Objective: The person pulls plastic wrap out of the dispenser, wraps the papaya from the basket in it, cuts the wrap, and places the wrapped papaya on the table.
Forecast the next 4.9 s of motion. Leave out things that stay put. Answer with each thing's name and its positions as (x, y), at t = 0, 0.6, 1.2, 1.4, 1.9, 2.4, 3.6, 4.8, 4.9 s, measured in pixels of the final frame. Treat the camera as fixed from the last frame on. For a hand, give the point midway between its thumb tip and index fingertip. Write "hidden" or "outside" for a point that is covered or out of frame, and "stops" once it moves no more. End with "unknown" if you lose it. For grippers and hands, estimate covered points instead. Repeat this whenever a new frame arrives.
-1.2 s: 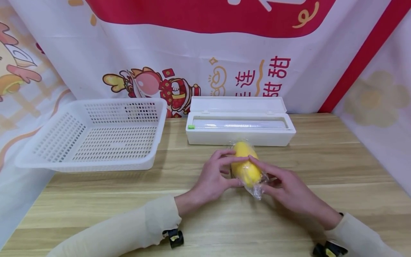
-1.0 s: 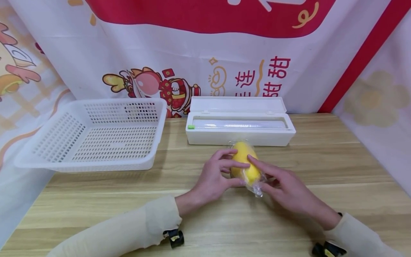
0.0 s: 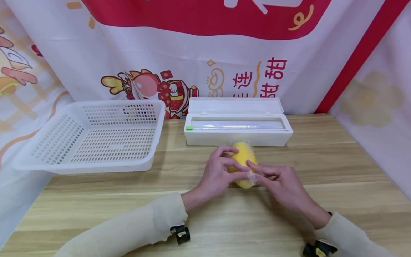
left hand: (244, 173) (242, 169) (240, 167) (240, 167) (238, 167) (238, 166) (241, 167) (238, 161) (238, 162)
right hand: (246, 169) (244, 168) (244, 163) (245, 162) (245, 166) (244, 168) (244, 167) (253, 141) (253, 141)

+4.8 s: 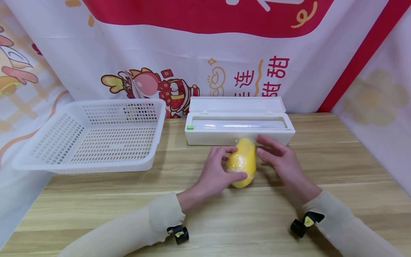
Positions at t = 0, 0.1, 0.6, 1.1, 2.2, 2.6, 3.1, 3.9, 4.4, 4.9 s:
left hand: (239, 160) (240, 162) (244, 161) (239, 156) (243, 176) (242, 180) (245, 173) (243, 163) (243, 166) (244, 170)
right hand: (255, 141) (255, 141) (256, 144) (257, 155) (250, 171) (249, 172) (249, 177) (250, 166) stops

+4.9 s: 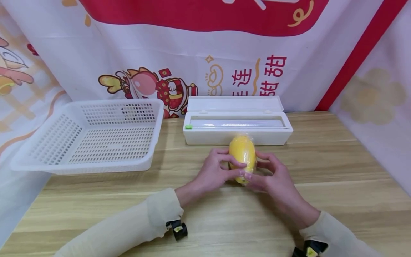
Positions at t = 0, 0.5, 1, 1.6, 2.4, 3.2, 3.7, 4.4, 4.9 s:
left hand: (242, 168) (244, 167) (244, 164) (243, 164) (246, 147) (231, 140) (233, 150) (231, 161) (232, 161)
right hand: (246, 162) (247, 163) (246, 160) (244, 160) (250, 156) (247, 143) (240, 150) stops

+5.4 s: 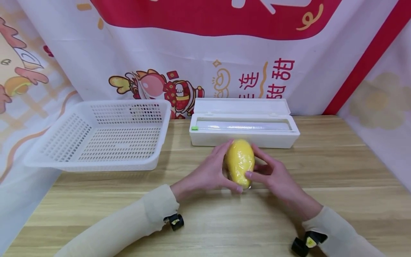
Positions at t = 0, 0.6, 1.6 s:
left hand: (235, 161) (219, 132) (235, 162)
right hand: (244, 156) (267, 136) (246, 156)

